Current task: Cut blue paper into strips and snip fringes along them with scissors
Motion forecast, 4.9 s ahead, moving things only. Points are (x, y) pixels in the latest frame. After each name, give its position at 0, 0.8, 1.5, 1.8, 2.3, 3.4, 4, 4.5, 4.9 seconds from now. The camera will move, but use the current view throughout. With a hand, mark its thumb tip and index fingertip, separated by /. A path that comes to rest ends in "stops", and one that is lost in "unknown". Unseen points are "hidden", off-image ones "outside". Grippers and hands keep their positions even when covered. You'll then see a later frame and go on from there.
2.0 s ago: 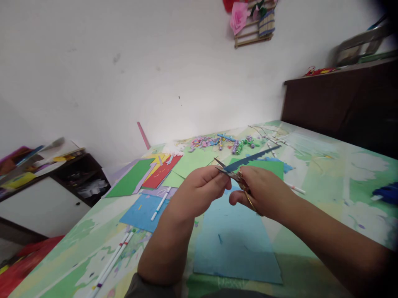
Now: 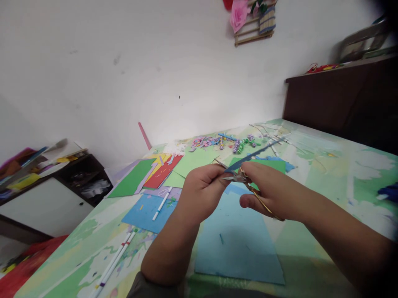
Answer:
narrow fringed blue paper strip: (252, 156) (255, 158) (257, 156) (253, 152) (250, 155) (253, 149) (249, 146) (251, 150) (253, 153)
left hand: (231, 173)/(237, 182) (236, 178)/(241, 185) (232, 183)/(235, 188) (232, 175)/(236, 184) (231, 177)/(234, 183) (228, 167)/(231, 169) (231, 168)/(230, 171) (231, 170)/(228, 178) (233, 172)/(231, 175)
right hand: (233, 201)/(246, 188) (245, 206)/(244, 193) (232, 203)/(246, 192) (234, 199)/(245, 192) (232, 195)/(247, 193) (229, 190)/(245, 188) (230, 188)/(246, 187) (237, 196)/(243, 188) (232, 193)/(247, 189)

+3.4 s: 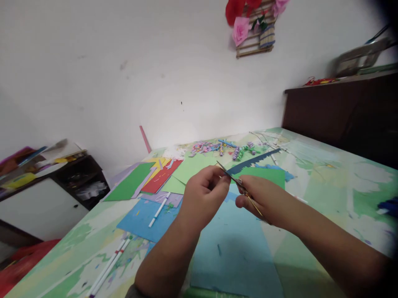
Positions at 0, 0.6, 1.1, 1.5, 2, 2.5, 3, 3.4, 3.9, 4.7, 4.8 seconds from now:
gold-handled scissors: (239, 184) (239, 183) (239, 185) (239, 186) (239, 187) (240, 185) (238, 181) (237, 181) (243, 171) (254, 164) (250, 170)
narrow fringed blue paper strip: (252, 161) (248, 157) (250, 161) (252, 165) (249, 161) (251, 162) (250, 162) (248, 160) (242, 142) (246, 160) (238, 166)
left hand: (228, 177)/(230, 179) (231, 178)/(230, 181) (230, 180)/(227, 188) (232, 183)/(230, 186) (230, 183)/(225, 188) (234, 181)/(231, 187) (231, 177)/(230, 181) (231, 176)/(229, 180) (217, 166)/(214, 170) (222, 168)/(223, 169) (225, 166)/(225, 164)
right hand: (228, 200)/(244, 198) (229, 198)/(245, 197) (235, 207)/(241, 198) (231, 204)/(246, 199) (235, 211)/(241, 199) (233, 206)/(240, 196) (228, 194)/(241, 193) (227, 192)/(242, 192) (233, 178)/(243, 184) (246, 168)/(254, 179) (245, 174)/(253, 186)

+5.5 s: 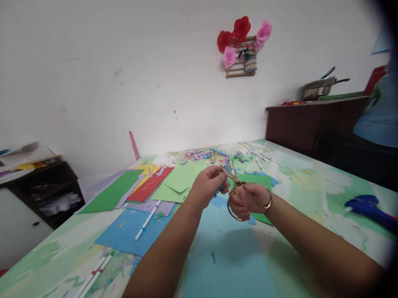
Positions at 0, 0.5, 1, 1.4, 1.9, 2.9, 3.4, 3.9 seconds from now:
gold-handled scissors: (238, 183) (241, 174) (237, 177) (237, 178) (239, 178) (243, 161) (262, 161) (274, 161)
narrow fringed blue paper strip: (218, 184) (211, 176) (219, 170) (219, 176) (219, 176) (223, 188) (247, 179) (259, 174)
wide blue paper strip: (221, 203) (221, 203) (221, 203) (221, 203) (221, 203) (221, 203) (219, 201) (218, 194)
left hand: (229, 173)/(226, 175) (218, 170)/(218, 167) (224, 172)/(228, 175) (224, 175)/(228, 177) (226, 176)/(229, 179) (227, 170)/(230, 168) (220, 204)/(219, 191) (215, 194)/(213, 194)
right hand: (242, 185)/(243, 204) (233, 181)/(241, 184) (230, 186)/(247, 186) (229, 194)/(246, 190) (232, 195)/(254, 190) (227, 173)/(234, 172) unknown

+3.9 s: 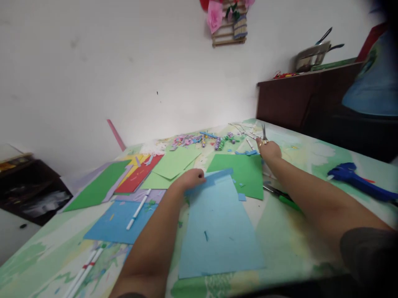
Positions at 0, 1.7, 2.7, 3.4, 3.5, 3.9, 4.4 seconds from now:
gold-handled scissors: (264, 140) (244, 147) hidden (255, 132) (259, 136) (244, 144) (218, 160)
wide blue paper strip: (210, 178) (209, 156) (184, 155) (229, 143) (220, 146) (201, 148) (170, 141)
left hand: (206, 179)/(204, 179) (185, 154)/(186, 142) (180, 141)/(184, 153) (205, 157)/(203, 156) (214, 160)/(211, 162) (209, 149)/(207, 152) (182, 141)/(181, 143)
right hand: (255, 139)/(257, 148) (230, 139)/(240, 144) unknown

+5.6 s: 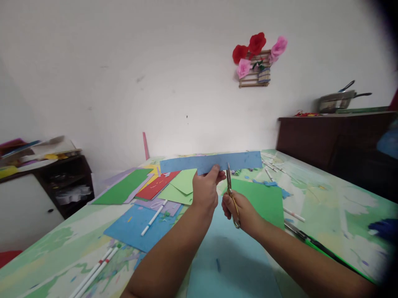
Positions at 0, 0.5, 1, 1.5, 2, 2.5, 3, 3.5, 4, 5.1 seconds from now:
gold-handled scissors: (230, 192) (230, 194) (231, 194) (239, 192) (257, 169) (259, 166) (227, 195) (227, 192) (231, 190) (234, 192)
wide blue paper strip: (211, 163) (210, 164) (209, 164) (193, 158) (237, 184) (234, 168) (215, 153) (217, 153) (226, 158) (233, 157)
left hand: (219, 164)/(215, 165) (220, 165)/(217, 166) (220, 166)/(218, 168) (205, 162)/(207, 165) (220, 182)/(224, 166) (230, 175)/(232, 177) (214, 162)/(214, 164) (215, 163)/(215, 167) (224, 169)/(224, 174) (231, 172)/(230, 176)
right hand: (221, 193)/(226, 206) (220, 196)/(225, 206) (220, 198)/(225, 211) (229, 191)/(232, 202) (254, 167)/(242, 175) (241, 176)/(246, 174) (220, 194)/(226, 209) (222, 190)/(224, 209) (224, 189)/(223, 204) (229, 190)/(228, 207)

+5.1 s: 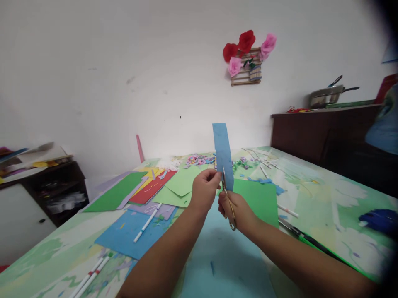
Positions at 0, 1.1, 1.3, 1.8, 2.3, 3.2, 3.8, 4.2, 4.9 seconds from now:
gold-handled scissors: (226, 192) (219, 198) (220, 197) (225, 195) (224, 195) (226, 196) (222, 198) (250, 182) (279, 149)
wide blue paper strip: (223, 156) (209, 162) (209, 162) (217, 163) (220, 166) (222, 161) (216, 161) (209, 168) (250, 181)
left hand: (222, 172)/(221, 176) (208, 163)/(208, 169) (207, 163)/(208, 169) (216, 170)/(213, 176) (218, 175)/(214, 186) (220, 173)/(219, 183) (210, 167)/(210, 175) (206, 167)/(206, 173) (224, 178)/(221, 184)
right hand: (220, 191)/(221, 208) (210, 204)/(218, 213) (211, 202)/(221, 213) (217, 195)/(218, 210) (216, 194)/(216, 208) (215, 198)/(211, 199) (213, 203)/(221, 215) (228, 185)/(236, 192) (252, 157)/(256, 160)

